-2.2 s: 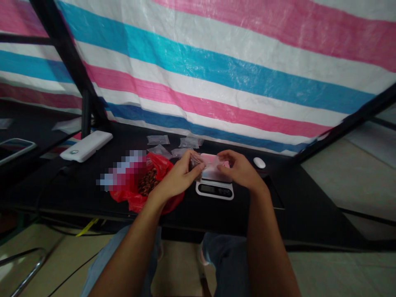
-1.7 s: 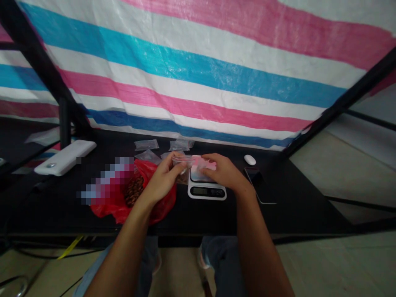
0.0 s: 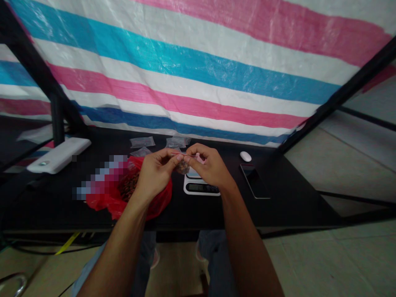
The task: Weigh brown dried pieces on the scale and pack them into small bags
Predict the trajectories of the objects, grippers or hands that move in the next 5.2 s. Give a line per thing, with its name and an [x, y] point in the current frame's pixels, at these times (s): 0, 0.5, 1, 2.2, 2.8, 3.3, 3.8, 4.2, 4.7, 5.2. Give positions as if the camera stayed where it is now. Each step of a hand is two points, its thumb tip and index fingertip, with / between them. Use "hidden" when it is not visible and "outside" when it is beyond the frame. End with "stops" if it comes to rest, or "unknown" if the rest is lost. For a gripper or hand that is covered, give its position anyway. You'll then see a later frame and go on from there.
small clear zip bag: [183, 163] [192, 168] [220, 154] stops
pinch of brown dried pieces: hidden hidden hidden hidden hidden [165, 174] [206, 151] [202, 153] [201, 155] [194, 164]
left hand: [189, 156]/[185, 159] [183, 158]/[183, 160] [152, 159]/[152, 163] unknown
right hand: [184, 157]/[187, 161] [201, 159]/[206, 162] [217, 178]/[224, 181] [159, 187]/[158, 179] [161, 182]/[159, 179] [162, 180]/[158, 178] [200, 157]/[197, 153] [200, 157]/[195, 154] [199, 159]/[194, 157] [196, 152]/[190, 152]

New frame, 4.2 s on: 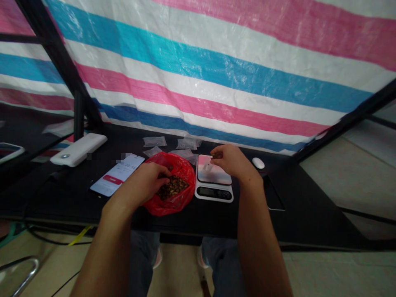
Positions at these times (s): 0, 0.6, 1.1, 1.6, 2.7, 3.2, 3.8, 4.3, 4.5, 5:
pinch of brown dried pieces: [215, 157] [213, 158] [207, 168] [207, 168] hidden hidden hidden hidden hidden hidden
pinch of brown dried pieces: hidden hidden hidden hidden [179, 174] [216, 157] [216, 156] [212, 161] [208, 164] [208, 164]
left hand: [167, 179]/[173, 180] [168, 179]/[176, 180] [167, 181]/[173, 182] [162, 190]/[170, 182] [167, 184]/[170, 179] [172, 180]/[174, 178] [170, 178]/[172, 176] [164, 176]/[168, 175] [164, 175]/[169, 174] [153, 168]/[148, 156]
right hand: [212, 161]/[208, 157] [211, 162]/[206, 160] [210, 156]/[203, 155] [172, 189]/[169, 180] [181, 178]/[176, 183] [215, 160]/[210, 160] [212, 161]/[208, 161] [209, 162]/[205, 155] [212, 157]/[206, 150] [219, 168]/[217, 172]

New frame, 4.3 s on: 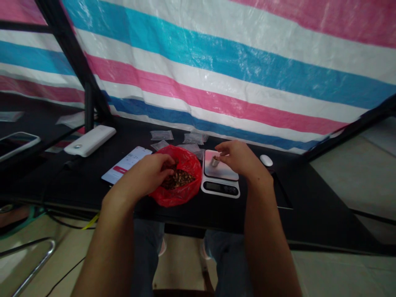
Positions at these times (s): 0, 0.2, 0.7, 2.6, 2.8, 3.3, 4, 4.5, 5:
pinch of brown dried pieces: hidden hidden hidden hidden [179, 173] [221, 150] [216, 154] stops
left hand: [171, 169]/[175, 168] [171, 167]/[177, 167] [160, 160]/[156, 149] [169, 175]/[174, 171] [170, 174]/[176, 173] [169, 174]/[175, 172] [169, 177]/[176, 174] [171, 179]/[176, 175] [174, 178]/[179, 177]
right hand: [217, 157]/[213, 150] [220, 153]/[213, 145] [226, 164]/[224, 168] [178, 175]/[172, 177] [181, 174]/[175, 177] [219, 152]/[211, 152] [215, 155]/[210, 155] [224, 158]/[220, 160] [225, 157]/[221, 159]

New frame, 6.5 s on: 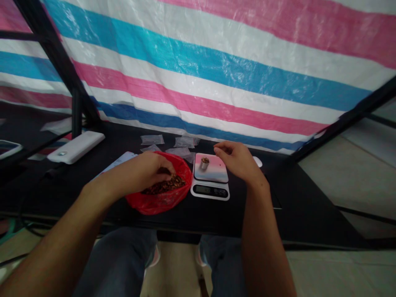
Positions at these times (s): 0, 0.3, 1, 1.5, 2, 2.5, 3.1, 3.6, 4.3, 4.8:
pinch of brown dried pieces: [171, 176] [204, 158] [207, 158] [207, 156] [206, 156] [205, 157] hidden hidden hidden hidden
left hand: [168, 175]/[175, 179] [198, 157]/[204, 161] [204, 158]/[207, 161] [204, 158]/[209, 161] [204, 159]/[212, 160] [205, 158]/[211, 157] [206, 158]/[214, 156] [208, 158]/[215, 154] [200, 167]/[200, 169] [206, 157]/[204, 160]
right hand: [215, 149]/[211, 150] [218, 148]/[213, 150] [213, 159]/[209, 162] [217, 162]/[212, 163] [216, 158]/[213, 158] [209, 156]/[210, 155] [214, 152]/[210, 152] [216, 153]/[211, 153] [207, 188]/[205, 189] [208, 189]/[204, 193]

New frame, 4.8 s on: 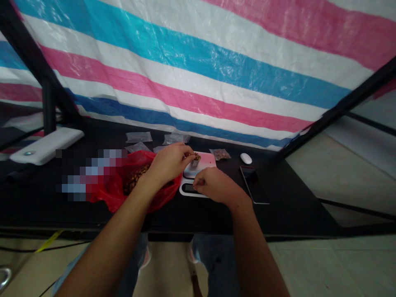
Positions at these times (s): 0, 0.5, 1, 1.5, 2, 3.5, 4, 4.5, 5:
small clear measuring cup: [195, 161] [195, 161] [195, 161] [195, 161] [195, 161] [195, 159] [195, 162] [192, 157] [187, 146]
left hand: [195, 155]/[193, 158] [196, 155]/[197, 156] [185, 152]/[188, 154] [180, 156]/[183, 158] [176, 160]/[182, 146] [188, 168]/[191, 143] [190, 169]/[193, 145] [193, 169]/[193, 142] [193, 156]/[188, 128]
right hand: [197, 187]/[193, 192] [201, 154]/[198, 156] [204, 149]/[199, 150] [231, 154]/[226, 145] [219, 159]/[213, 145] [194, 164]/[193, 157] [192, 168]/[186, 157] [188, 154]/[184, 150] [187, 148]/[180, 132]

